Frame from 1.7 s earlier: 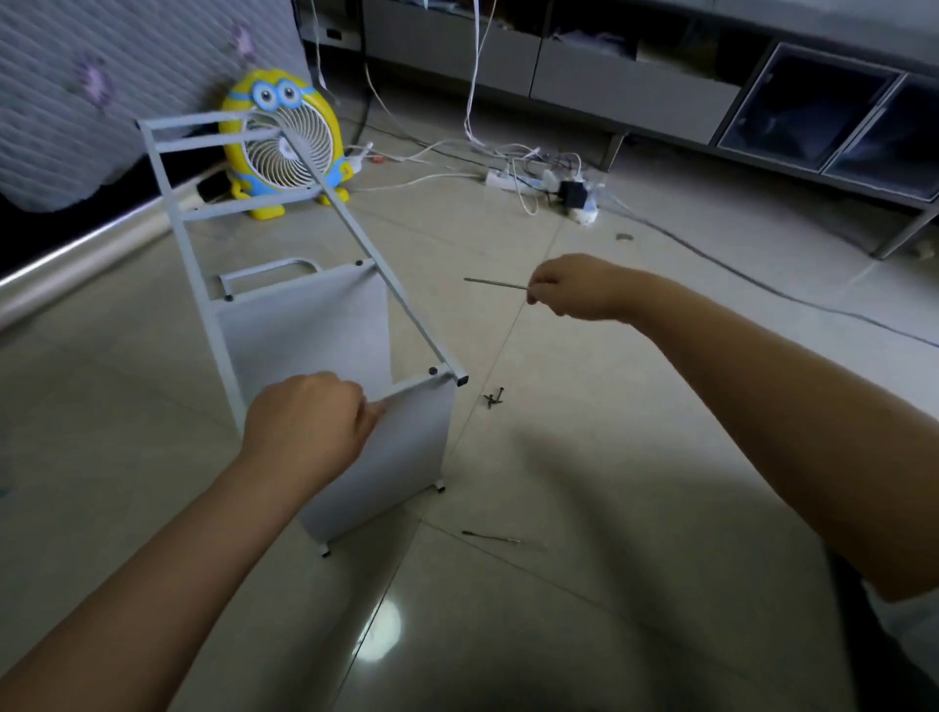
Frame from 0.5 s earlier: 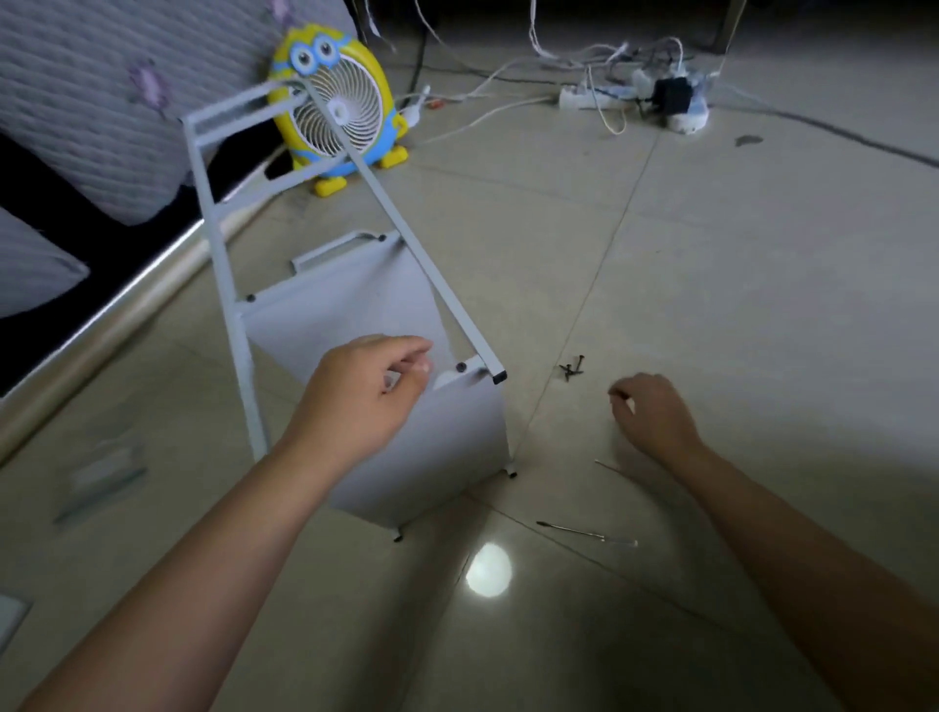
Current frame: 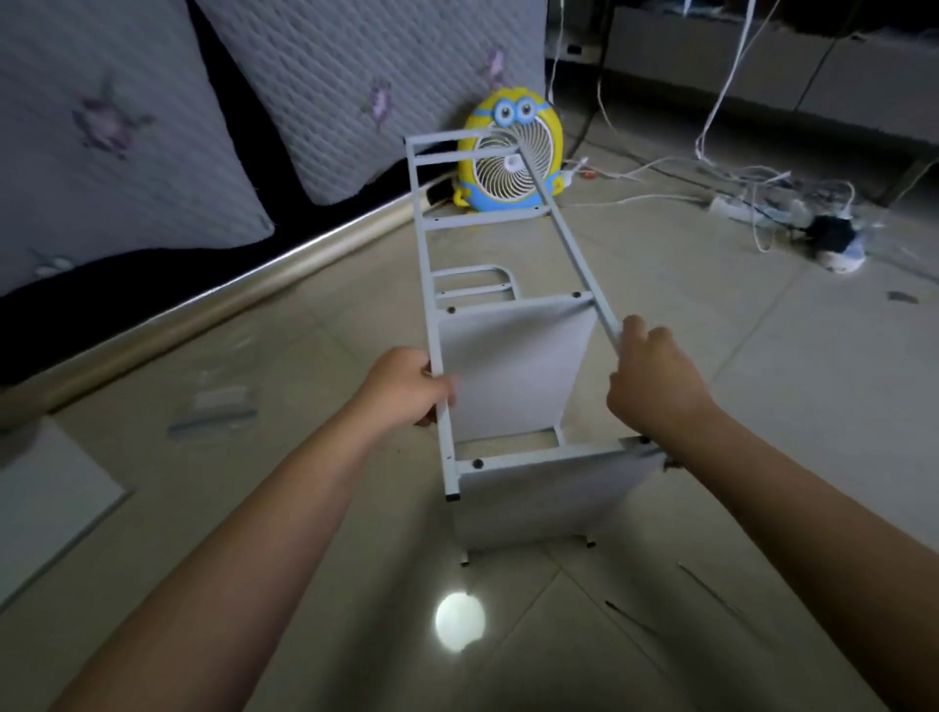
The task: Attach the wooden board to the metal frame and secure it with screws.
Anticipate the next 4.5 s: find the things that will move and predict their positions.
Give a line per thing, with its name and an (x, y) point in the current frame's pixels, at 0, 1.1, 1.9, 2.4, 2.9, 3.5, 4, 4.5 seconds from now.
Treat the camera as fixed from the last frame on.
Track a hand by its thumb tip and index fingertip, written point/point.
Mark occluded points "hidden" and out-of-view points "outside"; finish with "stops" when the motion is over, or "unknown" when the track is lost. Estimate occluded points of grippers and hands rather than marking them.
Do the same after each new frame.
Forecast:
white metal rack frame: (511, 316) (380, 399) (380, 399) (380, 399) (380, 399) (380, 399) (380, 399) (546, 357)
white wooden board: (47, 499) (47, 499) (47, 499) (83, 500) (85, 498) (202, 484) (337, 437) (313, 415)
left hand: (447, 381)/(448, 400) (21, 613)/(14, 608) (51, 546)/outside (37, 584)/outside (6, 572)/(10, 587) (92, 532)/(69, 570) (216, 481)/(225, 511) (233, 466)/(221, 482)
right hand: (614, 370)/(622, 336) (206, 542)/(217, 522) (212, 589)/(218, 546) (86, 524)/(110, 496) (79, 525)/(104, 510) (206, 496)/(217, 506) (361, 391)/(366, 351) (421, 331)/(439, 340)

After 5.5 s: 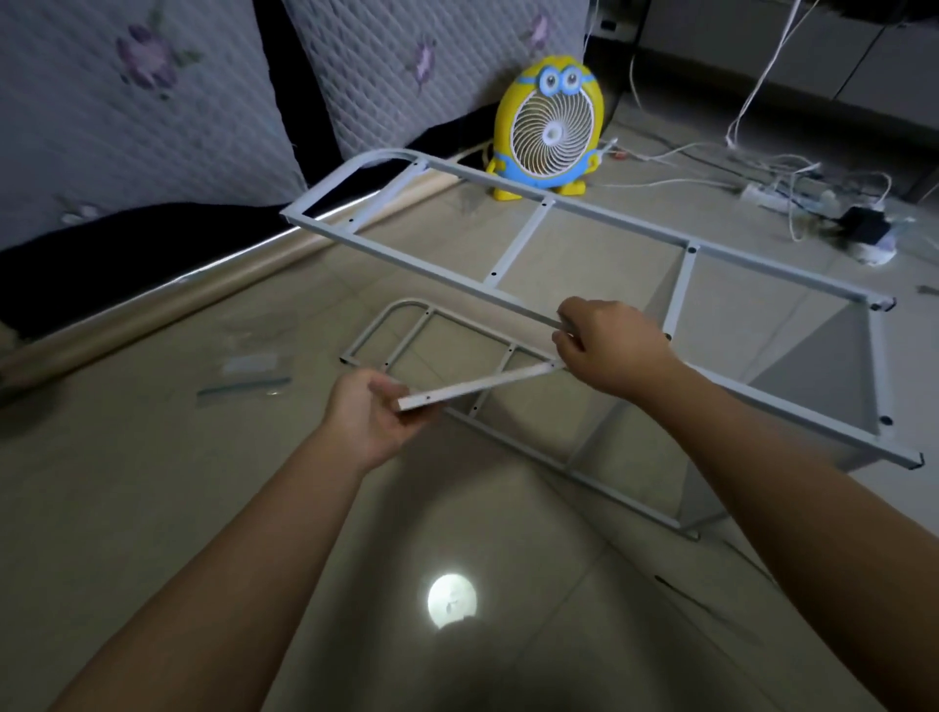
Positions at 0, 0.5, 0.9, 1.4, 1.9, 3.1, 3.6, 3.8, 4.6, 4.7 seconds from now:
white metal rack frame: (616, 345) (607, 342) (606, 337) (594, 334) (578, 329) (599, 340) (589, 341) (592, 342) (567, 364) (557, 368)
white wooden board: (477, 386) (461, 357) (429, 343) (478, 335) (489, 321) (494, 323) (499, 320) (501, 322) (486, 320) (472, 321)
left hand: (404, 393)/(420, 383) (423, 379)/(413, 377) (400, 335)/(388, 377) (452, 322)/(439, 359) (458, 318)/(446, 353) (470, 311)/(456, 343) (472, 311)/(462, 341) (478, 308)/(464, 338) (439, 320)/(431, 342) (420, 325)/(419, 341)
right hand: (554, 322)/(567, 330) (549, 321)/(570, 334) (552, 323)/(573, 339) (551, 321)/(569, 336) (545, 316)/(562, 332) (552, 331)/(571, 351) (543, 325)/(560, 343) (545, 324)/(562, 342) (488, 343)/(495, 361) (461, 350)/(472, 375)

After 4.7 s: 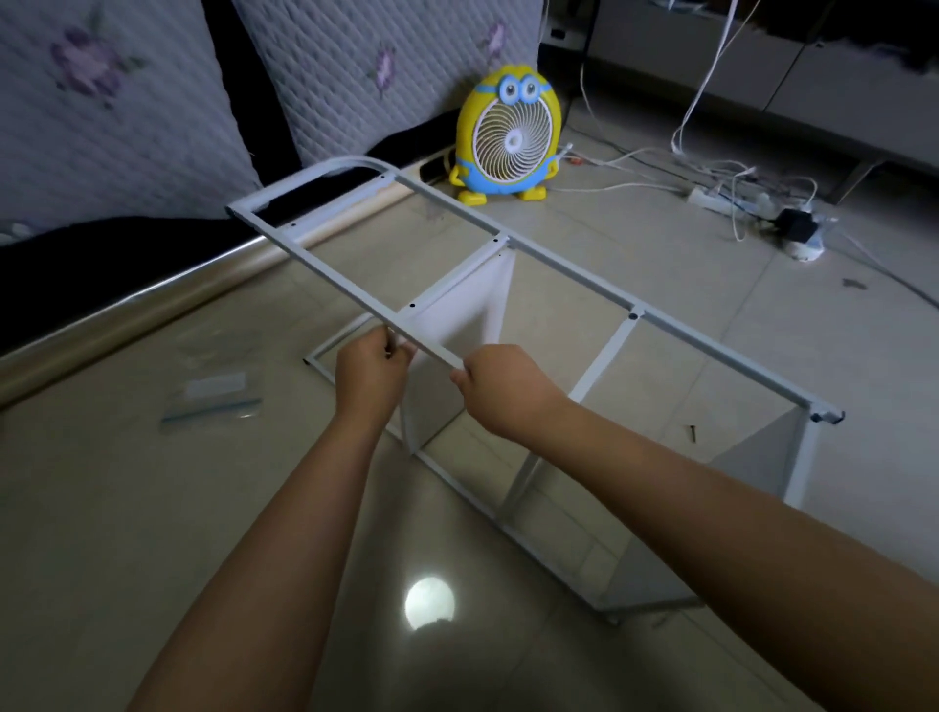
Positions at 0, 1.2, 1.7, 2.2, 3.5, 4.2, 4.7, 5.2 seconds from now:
white metal rack frame: (536, 374) (487, 429) (512, 443) (554, 449) (574, 427) (582, 432) (610, 423) (613, 411)
white wooden board: (455, 335) (439, 370) (472, 383) (523, 381) (548, 368) (546, 373) (555, 376) (556, 372)
left hand: (405, 342)/(404, 358) (394, 317)/(382, 297) (419, 327)/(417, 309) (473, 320)/(472, 310) (539, 320)/(542, 301) (561, 325)/(557, 309) (574, 310)/(572, 306) (585, 305)/(570, 312)
right hand: (453, 368)/(464, 391) (495, 300)/(481, 279) (552, 328)/(539, 289) (640, 334)/(612, 298) (634, 331)/(609, 313) (619, 345)/(607, 344) (616, 340)/(602, 335) (618, 345)/(608, 350)

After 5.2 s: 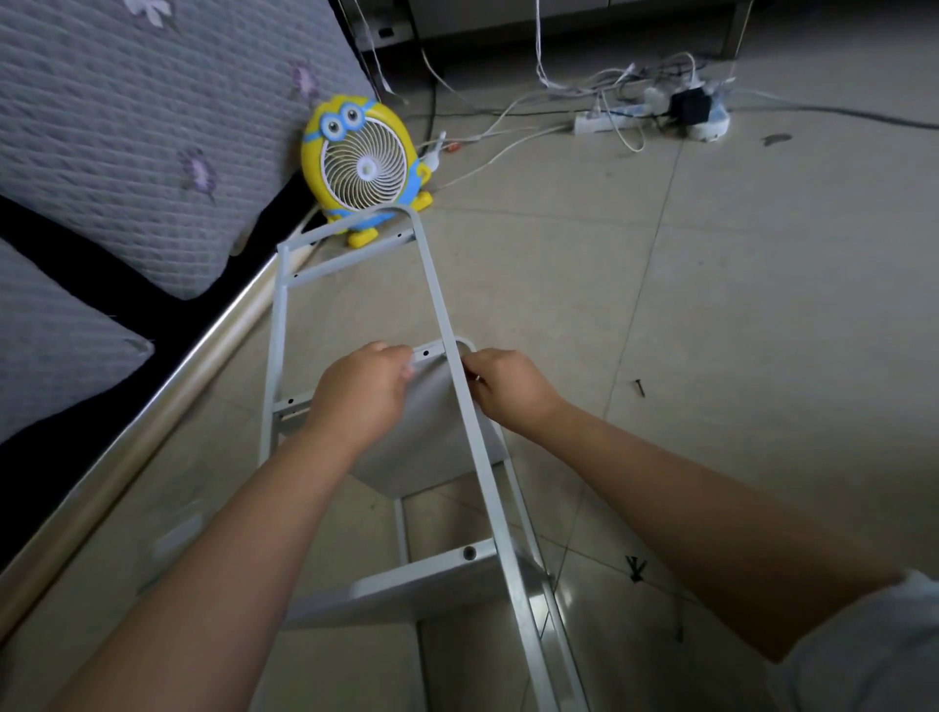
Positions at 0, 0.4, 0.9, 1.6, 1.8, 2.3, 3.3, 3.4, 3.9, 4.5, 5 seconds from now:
black screw: (640, 388) (640, 388) (640, 388) (640, 388) (640, 388) (640, 388) (640, 388) (640, 388) (622, 387) (490, 317) (426, 311)
left hand: (403, 355)/(400, 363) (399, 357)/(399, 366) (409, 360)/(397, 360) (408, 357)/(402, 354) (408, 355)/(402, 356) (404, 353)/(402, 351) (416, 343)/(413, 351) (418, 347)/(412, 350) (422, 370)/(414, 371) (431, 362)/(417, 388) (416, 362)/(402, 370)
right hand: (472, 369)/(473, 373) (462, 379)/(468, 389) (466, 368)/(470, 367) (467, 365)/(471, 365) (468, 368)/(475, 370) (467, 365)/(471, 363) (606, 371)/(606, 372) (649, 396)/(655, 405) (640, 389)/(636, 389) (496, 316)/(488, 316) (442, 308)/(432, 306)

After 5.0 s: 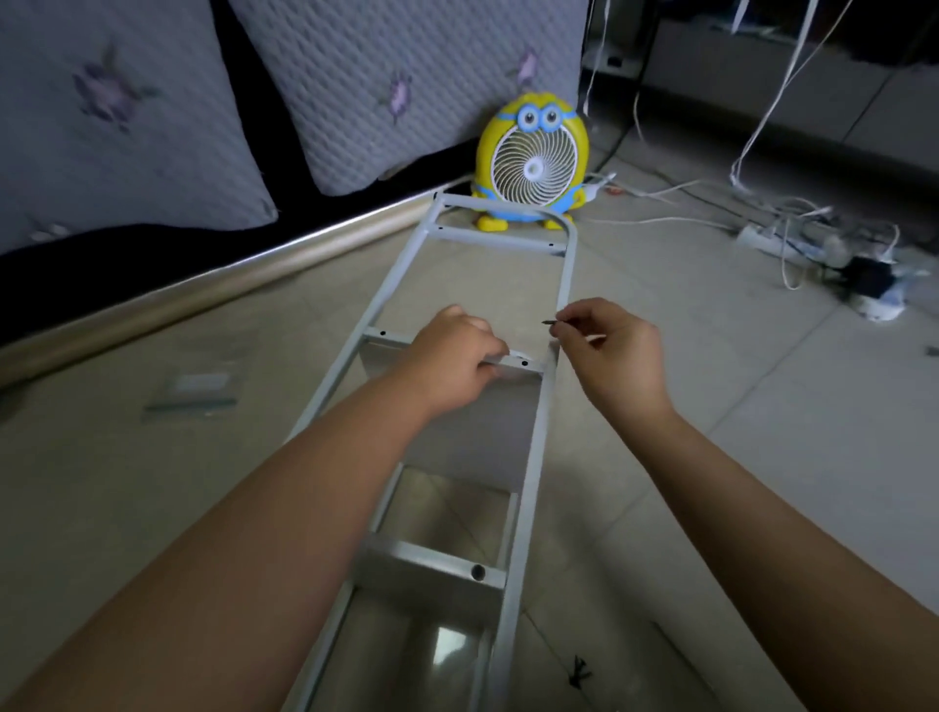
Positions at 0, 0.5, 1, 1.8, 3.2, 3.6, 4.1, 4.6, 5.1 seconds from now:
clear-handled screwdriver: (684, 659) (684, 659) (684, 659) (684, 659) (684, 659) (684, 659) (684, 659) (684, 659) (679, 630)
black screw: (550, 321) (514, 358) (511, 363) hidden (518, 367) (520, 365) stops
left hand: (505, 359)/(486, 358) (492, 351)/(489, 354) (494, 357)/(490, 350) (484, 355)/(453, 356) (468, 358)/(479, 336) (467, 361)/(476, 340) (466, 355)/(475, 336) (456, 368)/(453, 356) (517, 374)/(515, 359)
right hand: (559, 326)/(551, 319) (543, 346)/(534, 346) (530, 341)/(523, 344) (501, 346)/(535, 366) (538, 362)/(527, 361) (521, 353)/(529, 358) (536, 355)/(510, 342) (517, 351)/(539, 336) (652, 686)/(642, 663)

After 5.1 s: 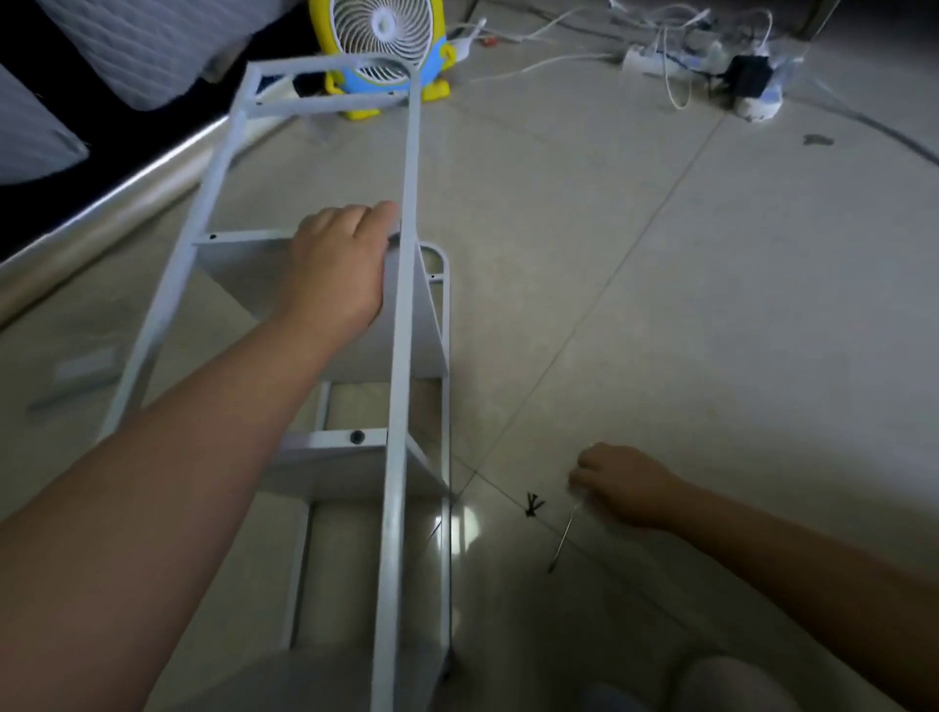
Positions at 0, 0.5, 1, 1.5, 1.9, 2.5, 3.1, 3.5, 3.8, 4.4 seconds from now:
clear-handled screwdriver: (609, 445) (598, 420) (587, 393) (412, 236) (370, 164) (401, 137) (392, 138) (356, 135) (331, 132) (340, 135)
left hand: (381, 243)/(379, 230) (375, 250)/(376, 225) (384, 247)/(382, 210) (292, 263)/(302, 239) (305, 256)/(309, 212) (291, 244)/(294, 237) (300, 337)/(293, 298) (282, 252)/(294, 239) (280, 250)/(297, 235) (280, 245)/(300, 223)
right hand: (593, 496)/(584, 482) (626, 504)/(603, 459) (594, 397)/(588, 391) (438, 234)/(420, 220) (423, 162)/(395, 141) (441, 81)/(433, 74) (421, 68)/(416, 66) (357, 70)/(349, 65) (322, 91)/(352, 90) (332, 106)/(350, 114)

